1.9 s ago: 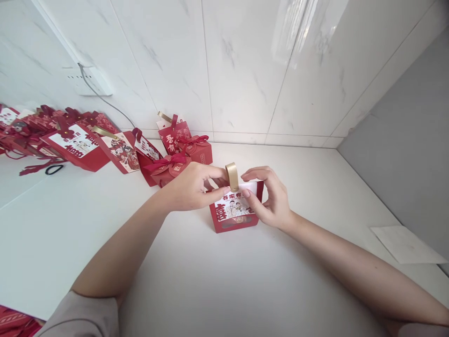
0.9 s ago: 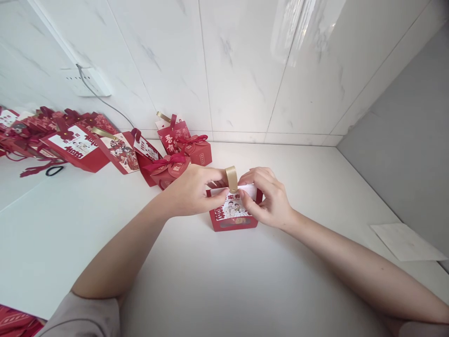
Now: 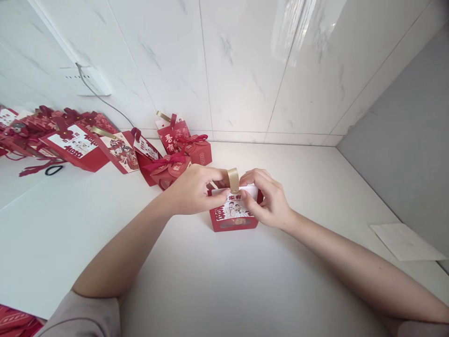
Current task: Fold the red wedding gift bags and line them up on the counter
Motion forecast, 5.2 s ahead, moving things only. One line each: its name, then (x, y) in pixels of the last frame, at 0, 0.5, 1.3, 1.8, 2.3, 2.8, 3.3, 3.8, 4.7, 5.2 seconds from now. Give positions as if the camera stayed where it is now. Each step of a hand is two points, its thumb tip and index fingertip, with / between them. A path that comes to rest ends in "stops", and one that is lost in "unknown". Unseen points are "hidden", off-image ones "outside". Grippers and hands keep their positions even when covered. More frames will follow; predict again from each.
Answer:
left hand: (227, 193)/(231, 196) (237, 199)/(234, 198) (244, 195)/(228, 202) (240, 193)/(241, 188) (232, 182)/(230, 186) (235, 187)/(232, 188) (237, 188)/(237, 187) (238, 188)/(238, 186) (228, 186)/(230, 191) (229, 184)/(225, 190)
right hand: (243, 193)/(242, 193) (246, 193)/(241, 188) (251, 180)/(235, 170) (247, 183)/(237, 175) (240, 187)/(243, 184) (247, 185)/(245, 188) (247, 185)/(247, 187) (249, 183)/(245, 187) (242, 185)/(242, 187) (238, 187)/(242, 185)

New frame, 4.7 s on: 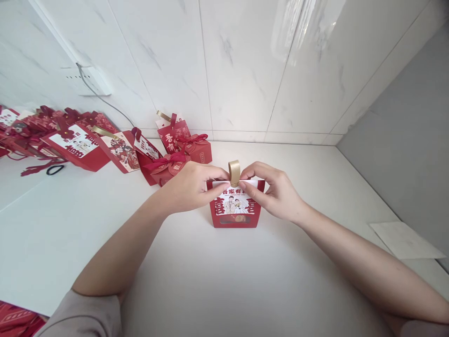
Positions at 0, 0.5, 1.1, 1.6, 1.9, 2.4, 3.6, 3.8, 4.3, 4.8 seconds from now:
red gift bag with gold loop handle: (235, 203) (237, 202) (237, 202) (236, 202) (236, 203) (236, 203) (235, 203) (236, 203) (238, 198) (233, 178)
left hand: (228, 185)/(230, 190) (229, 183)/(225, 189) (229, 182)/(225, 190) (231, 183)/(234, 186) (230, 183)/(232, 188) (229, 182)/(229, 186) (236, 190)/(231, 192) (235, 189)/(236, 192) (239, 181)/(235, 180) (218, 175)/(225, 166)
right hand: (242, 184)/(242, 185) (238, 186)/(242, 184) (238, 185)/(242, 185) (245, 185)/(241, 182) (245, 185)/(243, 183) (253, 181)/(241, 185) (243, 188)/(243, 190) (244, 188)/(243, 189) (245, 178)/(244, 178) (241, 196)/(236, 174)

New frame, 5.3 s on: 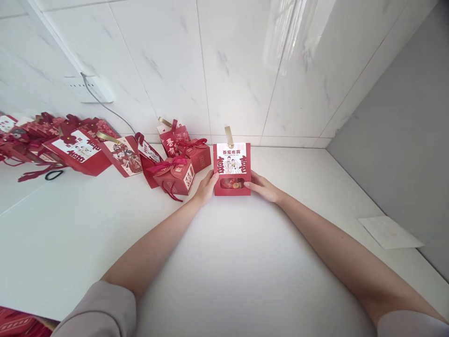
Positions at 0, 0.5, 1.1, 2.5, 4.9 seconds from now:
right hand: (246, 182)/(237, 169) (245, 183)/(237, 170) (245, 183)/(237, 171) (240, 189)/(235, 165) (243, 180)/(239, 164)

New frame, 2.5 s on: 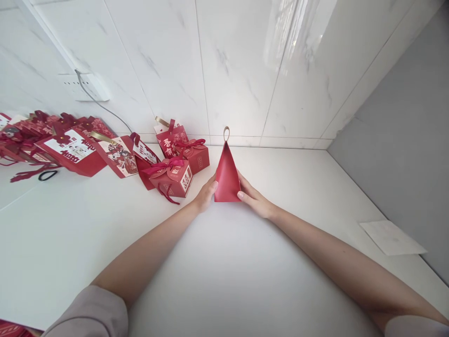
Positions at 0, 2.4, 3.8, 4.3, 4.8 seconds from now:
left hand: (218, 180)/(225, 168) (218, 177)/(220, 164) (214, 178)/(225, 176) (209, 169)/(229, 180) (214, 173)/(230, 180)
right hand: (238, 193)/(234, 168) (242, 183)/(237, 166) (243, 182)/(234, 182) (237, 190)/(233, 183) (236, 193)/(235, 174)

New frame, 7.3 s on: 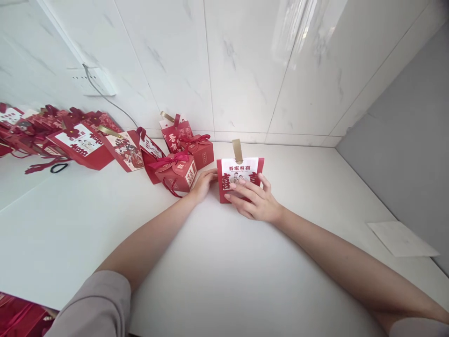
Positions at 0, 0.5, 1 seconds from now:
red gift bag with gold loop handle: (240, 180) (247, 188) (231, 208)
left hand: (220, 172)/(227, 172) (236, 194)/(242, 187) (218, 198)/(217, 202)
right hand: (237, 203)/(224, 200) (235, 215)/(212, 212) (265, 195)/(254, 191)

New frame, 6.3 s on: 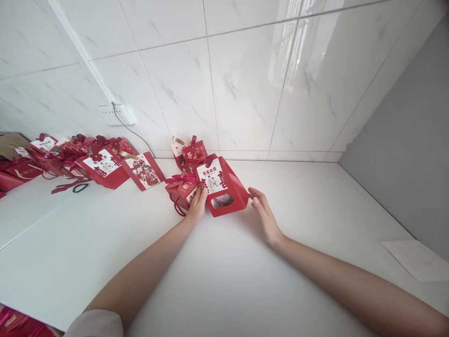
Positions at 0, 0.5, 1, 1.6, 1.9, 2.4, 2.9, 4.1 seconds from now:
red gift bag with dark red loop handle: (221, 186) (235, 201) (227, 204) (228, 204) (228, 205) (233, 210) (238, 213) (239, 215)
left hand: (207, 189)/(209, 180) (221, 209)/(225, 191) (211, 197)/(200, 174) (209, 191)/(213, 182) (213, 194)/(213, 186) (221, 202)/(219, 193) (226, 206)/(232, 189) (236, 203)/(232, 202)
right hand: (255, 199)/(249, 190) (250, 198)/(243, 192) (241, 210)/(238, 198) (241, 211)/(237, 198) (241, 213)/(237, 198) (252, 204)/(256, 194) (251, 200)/(241, 187) (246, 204)/(243, 200)

